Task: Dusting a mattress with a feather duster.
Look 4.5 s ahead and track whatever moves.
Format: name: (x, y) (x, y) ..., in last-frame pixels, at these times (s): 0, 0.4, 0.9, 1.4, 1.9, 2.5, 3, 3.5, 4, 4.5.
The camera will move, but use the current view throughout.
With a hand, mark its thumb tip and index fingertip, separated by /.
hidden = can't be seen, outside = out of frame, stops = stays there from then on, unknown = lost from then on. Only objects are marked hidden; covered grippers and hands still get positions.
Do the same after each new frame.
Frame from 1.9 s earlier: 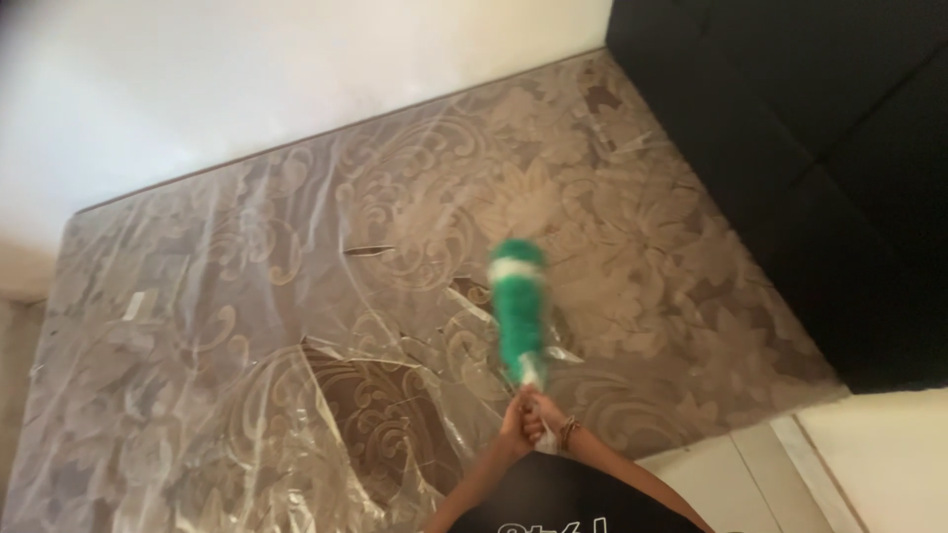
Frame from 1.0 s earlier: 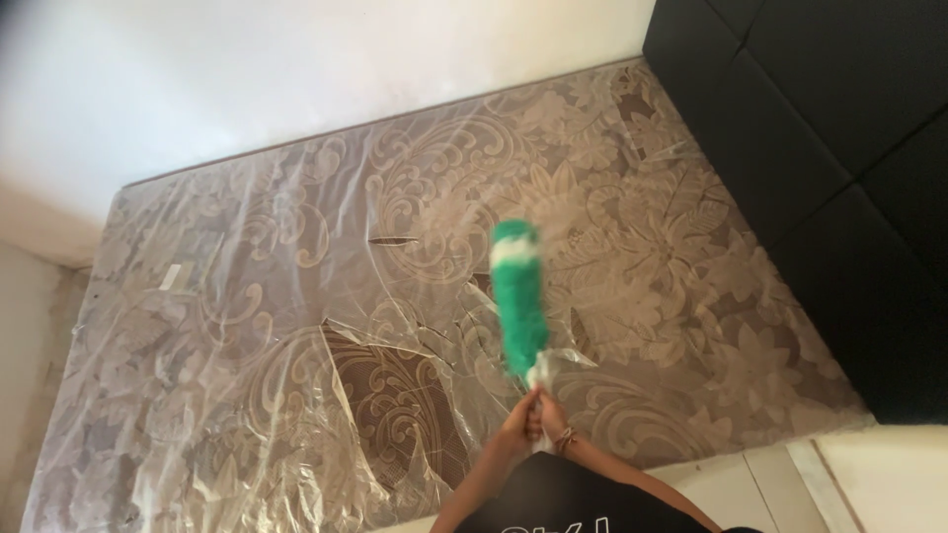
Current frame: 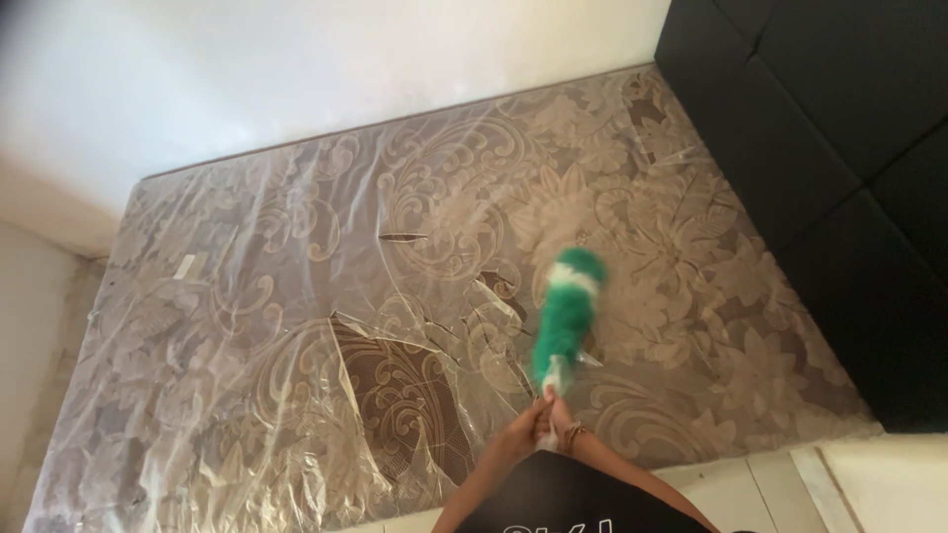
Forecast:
green and white feather duster: (566, 323) (566, 301) (509, 317) (526, 322) (575, 314) (570, 301) (535, 287) (502, 321) (525, 316) (605, 325)
left hand: (549, 397)/(550, 406) (553, 393)/(546, 406) (548, 394)/(538, 409) (542, 390)/(533, 407) (567, 380)/(566, 392) (556, 372)/(566, 385) (555, 371)/(551, 401) (545, 379)/(548, 405) (549, 376)/(549, 401) (565, 384)/(568, 407)
right hand: (550, 383)/(541, 407) (559, 373)/(544, 393) (541, 382)/(531, 403) (535, 378)/(532, 399) (566, 361)/(552, 382) (563, 362)/(553, 386) (559, 367)/(551, 393) (548, 378)/(550, 403) (550, 373)/(553, 396) (577, 373)/(566, 395)

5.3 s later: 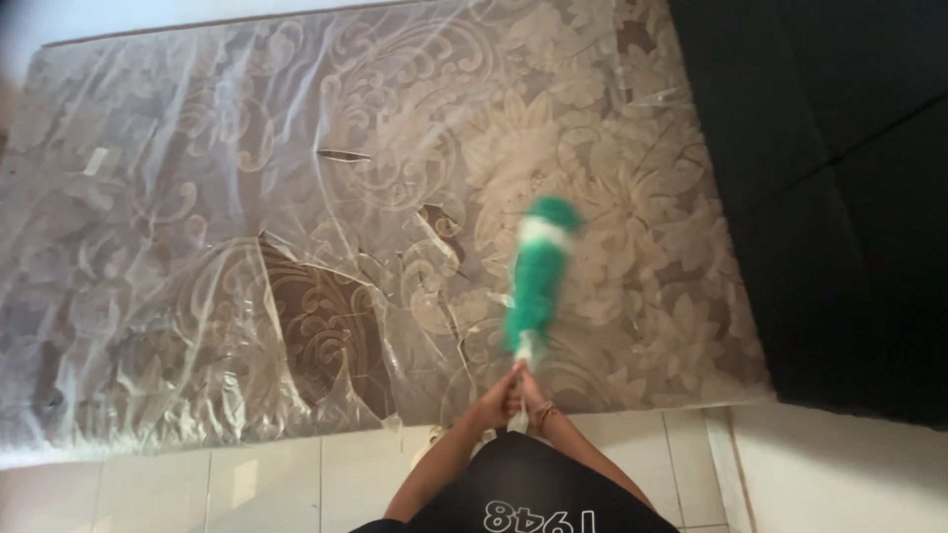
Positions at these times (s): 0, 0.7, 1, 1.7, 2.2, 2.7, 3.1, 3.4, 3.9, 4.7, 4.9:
green and white feather duster: (538, 286) (557, 273) (558, 258) (559, 247) (542, 264) (609, 255) (623, 236) (575, 250) (624, 255) (556, 227) (528, 229)
left hand: (520, 362)/(520, 384) (548, 343)/(539, 365) (562, 350)/(553, 374) (579, 339)/(584, 355) (580, 336)/(578, 364) (602, 334)/(597, 356) (605, 324)/(603, 341) (579, 320)/(573, 345) (585, 312)/(581, 334) (565, 289)/(567, 310) (563, 290)/(566, 310)
right hand: (525, 358)/(514, 382) (550, 344)/(537, 368) (565, 354)/(544, 377) (584, 337)/(565, 349) (578, 339)/(576, 363) (606, 331)/(597, 354) (611, 320)/(595, 340) (576, 324)/(573, 345) (587, 308)/(575, 329) (567, 286)/(563, 310) (569, 286)/(562, 311)

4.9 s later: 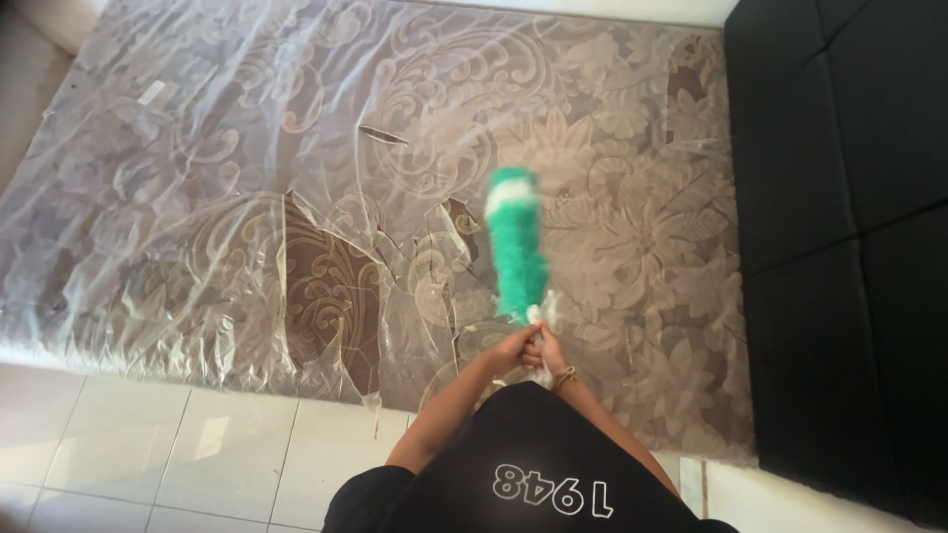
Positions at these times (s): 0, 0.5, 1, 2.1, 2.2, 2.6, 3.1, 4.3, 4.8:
green and white feather duster: (517, 253) (542, 264) (610, 291) (619, 264) (637, 288) (548, 263) (559, 266) (624, 297) (623, 282)
left hand: (537, 319)/(536, 340) (543, 329)/(543, 354) (559, 339)/(557, 360) (567, 330)/(562, 352) (571, 333)/(567, 352) (562, 332)/(556, 357) (555, 332)/(546, 355) (569, 340)/(572, 356) (574, 337)/(574, 357)
right hand: (544, 317)/(532, 339) (551, 331)/(544, 354) (565, 338)/(549, 351) (576, 331)/(556, 349) (578, 331)/(554, 346) (563, 338)/(549, 359) (559, 332)/(546, 354) (572, 337)/(556, 350) (577, 337)/(555, 351)

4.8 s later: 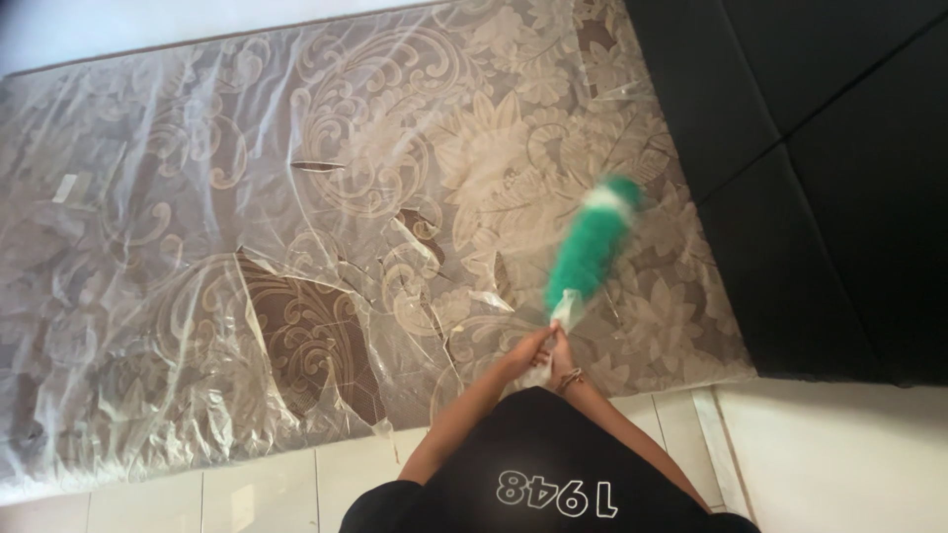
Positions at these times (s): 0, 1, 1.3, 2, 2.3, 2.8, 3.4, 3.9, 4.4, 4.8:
green and white feather duster: (587, 256) (500, 259) (601, 252) (608, 271) (519, 258) (561, 258) (575, 261) (617, 266) (563, 238) (524, 256)
left hand: (553, 322)/(558, 341) (544, 319)/(542, 349) (558, 319)/(562, 330) (570, 320)/(561, 340) (554, 319)/(547, 349) (552, 320)/(558, 341) (554, 319)/(553, 343) (561, 321)/(572, 337) (547, 320)/(560, 339) (542, 321)/(539, 346)

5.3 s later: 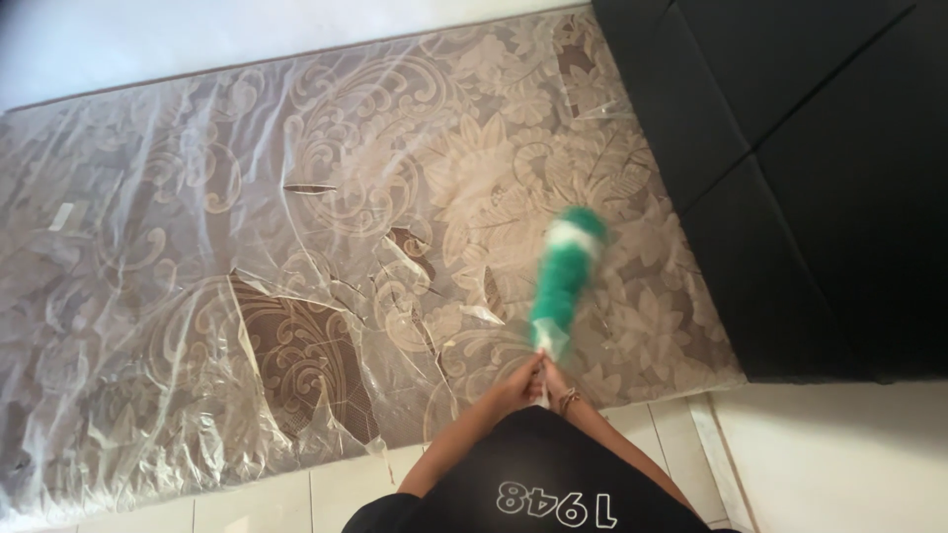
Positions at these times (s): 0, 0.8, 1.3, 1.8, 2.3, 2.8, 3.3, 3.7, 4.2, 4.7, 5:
green and white feather duster: (561, 287) (479, 286) (523, 270) (548, 279) (494, 248) (442, 272) (473, 265) (528, 253) (505, 231) (454, 275) (557, 266)
left hand: (545, 347)/(544, 368) (531, 342)/(525, 369) (523, 350)/(531, 369) (522, 349)/(534, 355) (505, 336)/(522, 353) (496, 320)/(505, 347) (504, 324)/(512, 347) (524, 318)/(527, 341) (524, 318)/(526, 342) (518, 329)/(511, 355) (532, 331)/(537, 347)
right hand: (545, 348)/(533, 367) (528, 348)/(532, 371) (521, 344)/(517, 364) (525, 338)/(514, 355) (514, 328)/(504, 353) (506, 322)/(504, 348) (514, 321)/(512, 345) (523, 315)/(510, 339) (525, 313)/(514, 334) (516, 330)/(516, 355) (533, 323)/(526, 345)

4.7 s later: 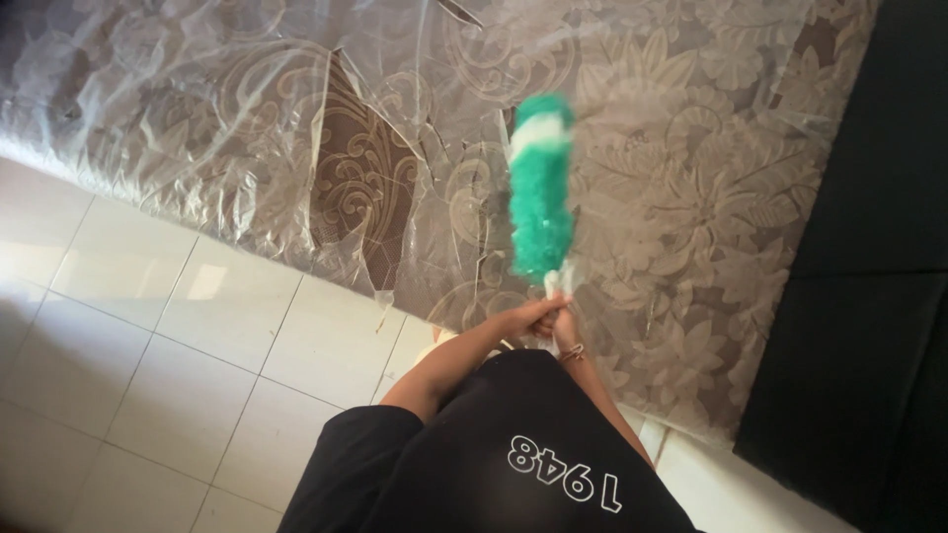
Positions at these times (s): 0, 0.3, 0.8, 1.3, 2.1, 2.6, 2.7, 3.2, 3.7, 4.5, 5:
green and white feather duster: (541, 203) (645, 263) (610, 215) (516, 217) (588, 230) (611, 243) (572, 223) (570, 202) (609, 228) (577, 194) (629, 246)
left hand: (568, 295)/(545, 312) (580, 305)/(572, 321) (571, 318)/(558, 328) (558, 313)/(532, 337) (577, 336)/(560, 353) (575, 322)/(564, 338) (573, 315)/(564, 334) (551, 282)/(541, 300) (561, 279)/(550, 295) (556, 272)/(542, 290) (564, 294)/(561, 315)
right hand: (561, 289)/(546, 310) (581, 295)/(562, 310) (572, 302)/(555, 317) (545, 327)/(536, 335) (568, 334)/(557, 349) (573, 320)/(560, 333) (571, 311)/(558, 327) (548, 278)/(540, 298) (562, 268)/(538, 286) (559, 265)/(547, 284) (575, 283)/(554, 295)

